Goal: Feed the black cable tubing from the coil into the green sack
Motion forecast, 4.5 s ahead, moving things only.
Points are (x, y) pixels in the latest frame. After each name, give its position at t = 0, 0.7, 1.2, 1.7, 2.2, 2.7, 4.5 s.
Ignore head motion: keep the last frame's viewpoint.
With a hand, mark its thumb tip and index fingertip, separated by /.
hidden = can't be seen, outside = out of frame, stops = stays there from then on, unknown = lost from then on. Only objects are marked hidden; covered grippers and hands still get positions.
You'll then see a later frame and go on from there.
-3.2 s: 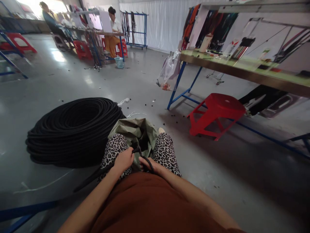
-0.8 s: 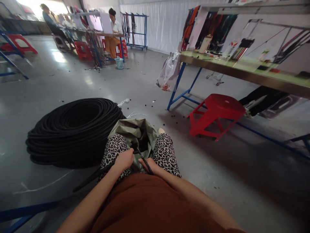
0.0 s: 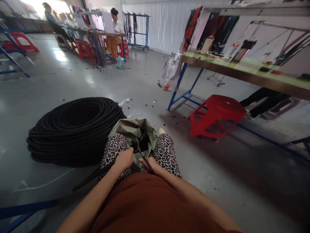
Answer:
left hand: (132, 154)/(133, 154) (132, 151)/(132, 148) (134, 154)/(134, 152) (134, 156)/(135, 154) (135, 154)/(135, 152) (132, 153)/(133, 151) (132, 153)/(132, 150)

